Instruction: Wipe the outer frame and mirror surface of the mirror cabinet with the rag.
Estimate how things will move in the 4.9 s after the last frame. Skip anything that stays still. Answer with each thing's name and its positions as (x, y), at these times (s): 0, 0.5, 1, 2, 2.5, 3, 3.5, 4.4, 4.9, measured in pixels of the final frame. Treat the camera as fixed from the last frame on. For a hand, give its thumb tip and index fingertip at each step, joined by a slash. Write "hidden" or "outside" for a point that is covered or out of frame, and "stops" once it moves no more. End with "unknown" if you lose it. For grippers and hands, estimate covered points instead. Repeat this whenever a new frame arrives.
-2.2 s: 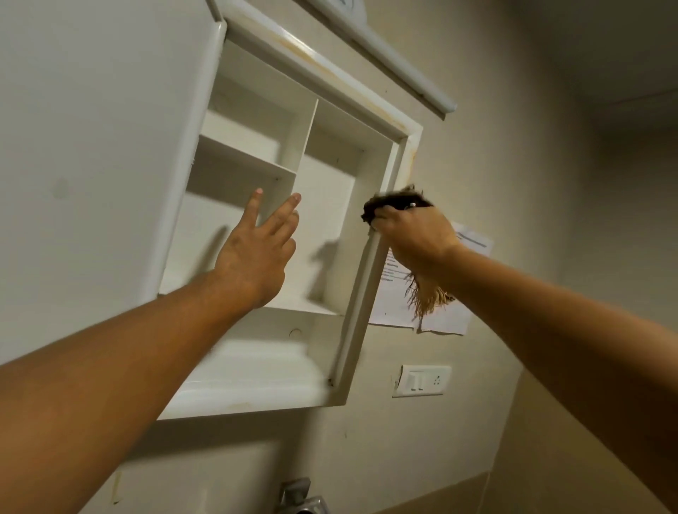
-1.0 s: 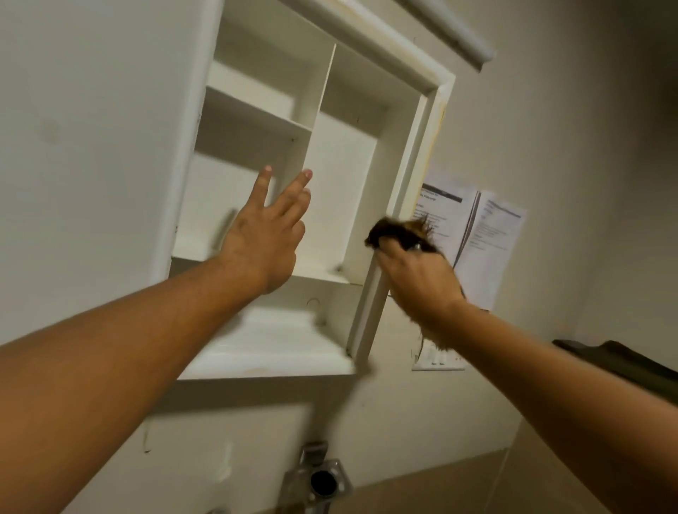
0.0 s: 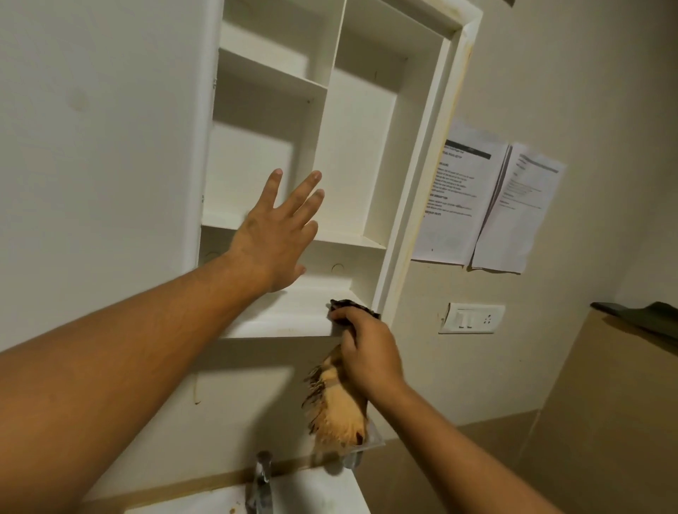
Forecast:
brown checked fringed rag: (339, 387) (387, 366) (372, 330) (404, 312) (467, 253) (429, 254) (261, 220) (143, 195) (145, 192)
mirrored cabinet door: (95, 170) (95, 170) (95, 170) outside (299, 119) (304, 168) (222, 143) (254, 139) (254, 139)
left hand: (307, 262)/(307, 215) (299, 263)/(314, 218) (259, 246)/(298, 213) unknown
right hand: (359, 324)/(342, 308) (385, 336)/(374, 311) (345, 360)/(347, 321) (460, 222)/(434, 208) (539, 132)/(499, 120) (459, 149)/(439, 142) (282, 128)/(278, 131) (142, 165)/(142, 162) (147, 153)/(149, 139)

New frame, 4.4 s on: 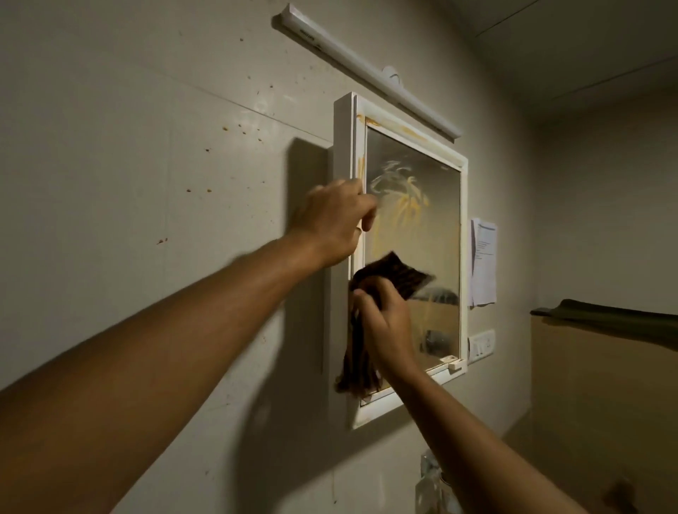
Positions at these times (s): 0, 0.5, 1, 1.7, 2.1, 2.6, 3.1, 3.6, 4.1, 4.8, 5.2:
brown checked fringed rag: (366, 307) (360, 305) (367, 163) (352, 231) (353, 166) (345, 153) (367, 109) (385, 116) (410, 175) (379, 111) (386, 107)
left hand: (353, 221)/(364, 222) (336, 189)/(333, 176) (312, 151)/(322, 147) (319, 61)/(327, 70) (345, 35)/(347, 49) (346, 55)/(346, 54) (327, 69)/(330, 60) (337, 83)/(339, 66) (363, 63)/(365, 84) (352, 46)/(358, 65) (360, 41)/(359, 62)
right hand: (362, 287)/(357, 285) (354, 278)/(358, 269) (349, 167)/(355, 154) (349, 186)/(355, 168) (353, 114)/(362, 101) (355, 112)/(361, 103) (346, 137)/(352, 116) (352, 150)/(355, 125) (412, 144)/(417, 131) (365, 124)/(377, 97) (383, 135)/(395, 108)

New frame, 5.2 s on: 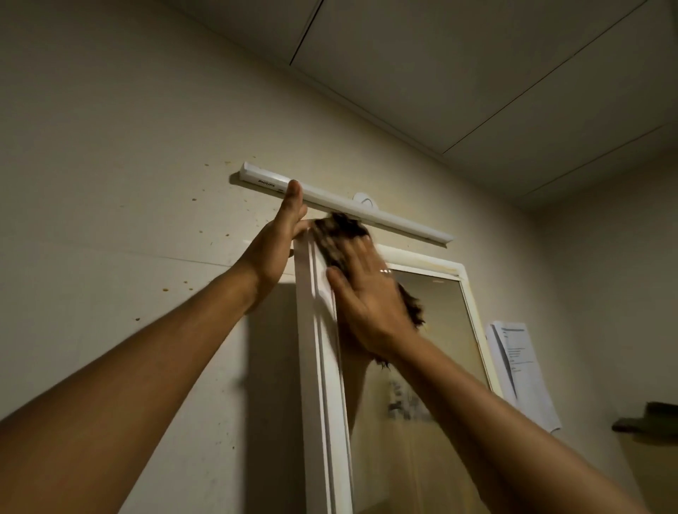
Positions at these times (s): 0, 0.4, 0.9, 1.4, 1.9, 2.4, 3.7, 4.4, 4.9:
brown checked fringed rag: (350, 235) (366, 239) (421, 264) (470, 274) (445, 307) (461, 318) (467, 269) (482, 340) (478, 320)
left hand: (297, 182)/(313, 199) (328, 183)/(327, 208) (388, 257)/(362, 242) (406, 279)/(393, 240) (421, 288)/(410, 236) (421, 288)/(408, 239) (439, 293)/(423, 244) stops
right hand: (350, 266)/(362, 234) (345, 281)/(364, 241) (411, 292)/(416, 262) (444, 275)/(447, 262) (431, 266)/(424, 255) (442, 257)/(440, 251) (459, 286)/(461, 266) (470, 290)/(468, 290) (465, 277)/(467, 273)

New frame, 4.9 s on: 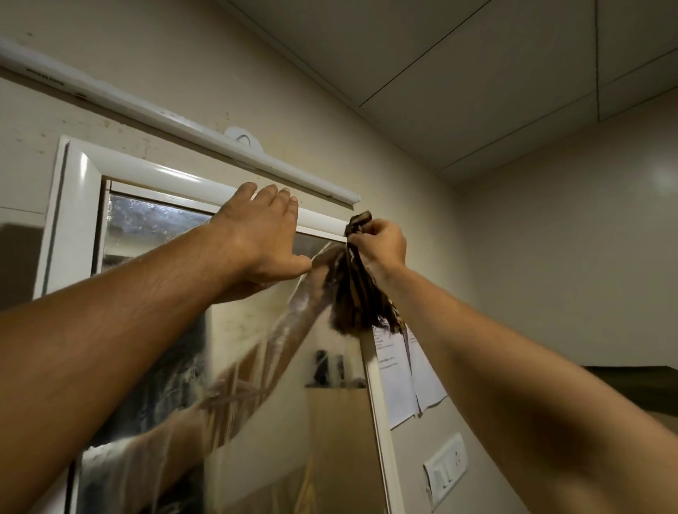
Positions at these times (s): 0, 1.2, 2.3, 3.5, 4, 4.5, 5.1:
brown checked fringed rag: (362, 288) (372, 416) (366, 435) (373, 414) (377, 423) outside outside
left hand: (310, 254)/(295, 194) (333, 277)/(328, 223) (351, 325)/(351, 269) (354, 372)/(358, 308) (343, 365)/(343, 305) (356, 389)/(359, 321) (360, 419)/(360, 350)
right hand: (352, 239)/(353, 233) (371, 364)/(363, 339) (379, 392)/(378, 379) (377, 396)/(369, 378) (379, 390)/(369, 372) (394, 488)/(391, 480) (392, 464)/(392, 452)

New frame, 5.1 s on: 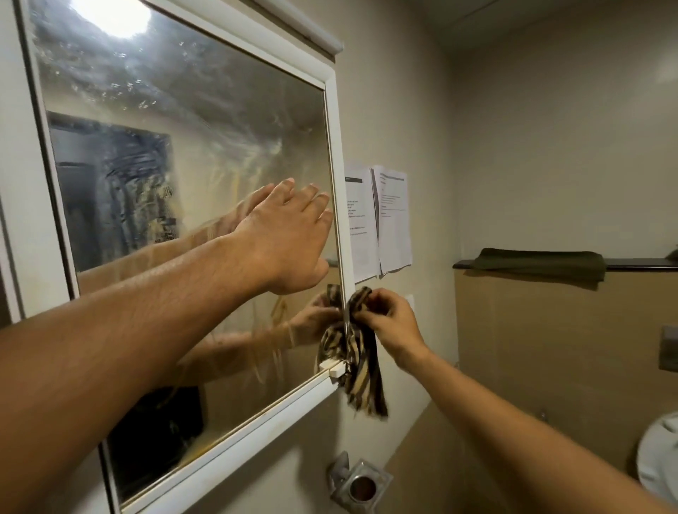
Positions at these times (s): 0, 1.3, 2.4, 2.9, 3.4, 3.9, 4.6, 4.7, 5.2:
brown checked fringed rag: (362, 355) (344, 414) (329, 417) (305, 452) (269, 486) (287, 457) (275, 475) (287, 496) (273, 408)
left hand: (329, 251)/(332, 197) (335, 309)/(346, 252) (307, 360)/(301, 318) (209, 387)/(241, 329) (188, 407)/(228, 337) (192, 408)/(223, 340) (195, 407)/(217, 341) (195, 404)/(216, 339) (194, 402)/(218, 335)
right hand: (354, 297)/(354, 288) (354, 367)/(356, 369) (344, 379)/(347, 381) (321, 397)/(325, 398) (298, 412)/(295, 398) (296, 411)/(293, 397) (311, 382)/(288, 391) (285, 399)/(276, 388) (278, 397)/(287, 402)

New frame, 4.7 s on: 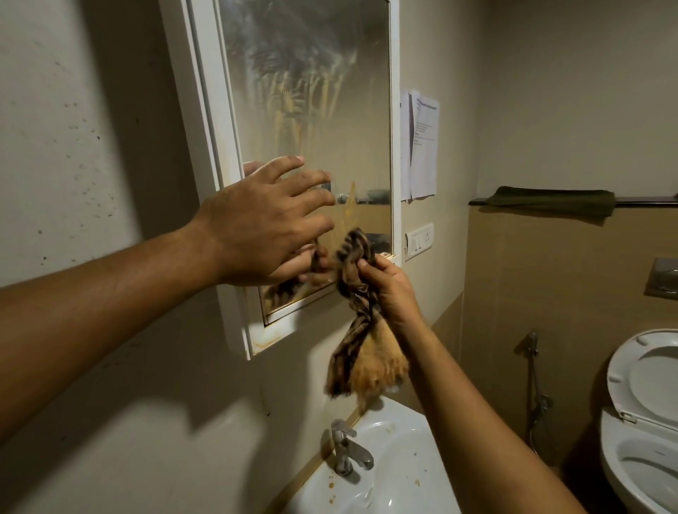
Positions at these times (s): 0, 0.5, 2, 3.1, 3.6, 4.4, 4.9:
brown checked fringed rag: (363, 329) (345, 278) (393, 281) (340, 315) (350, 315) (351, 320) (303, 348)
right hand: (360, 267)/(351, 260) (349, 270)/(355, 275) (357, 279)/(351, 291) (383, 276)/(368, 283) (371, 289)/(374, 286) (363, 297)/(364, 297) (297, 343)/(295, 337)

